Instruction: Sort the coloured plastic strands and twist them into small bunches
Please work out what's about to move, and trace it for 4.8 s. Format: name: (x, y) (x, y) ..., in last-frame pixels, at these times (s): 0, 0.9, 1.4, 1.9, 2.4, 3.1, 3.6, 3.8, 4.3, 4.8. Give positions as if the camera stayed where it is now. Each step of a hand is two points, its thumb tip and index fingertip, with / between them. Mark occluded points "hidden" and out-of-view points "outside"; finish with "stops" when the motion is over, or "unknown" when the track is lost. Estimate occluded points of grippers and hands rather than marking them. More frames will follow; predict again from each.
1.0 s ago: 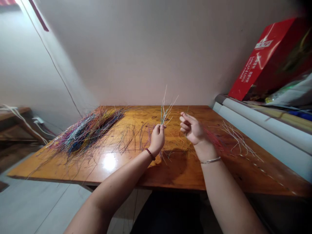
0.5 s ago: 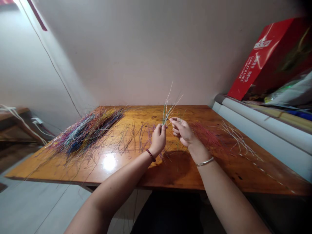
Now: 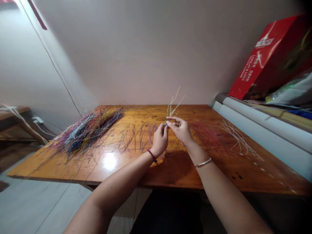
small bunch of white and pale blue plastic strands: (166, 122) (169, 123) (166, 124) (162, 125) (162, 124) (166, 123) (167, 123) (169, 124) (175, 127) (175, 127)
left hand: (168, 127)/(168, 131) (169, 126)/(171, 131) (166, 124)/(167, 131) (162, 125)/(163, 131) (163, 124)/(163, 130) (167, 124)/(167, 131) (168, 125)/(167, 131) (170, 126)/(169, 132) (175, 128)/(174, 134) (175, 128)/(175, 135)
right hand: (168, 122)/(166, 119) (169, 121)/(168, 123) (188, 111)/(185, 118) (204, 111)/(208, 117) (187, 114)/(190, 118) (184, 114)/(186, 118) (189, 110)/(187, 113) (187, 111)/(188, 112) (184, 112)/(183, 112) (185, 112)/(183, 112)

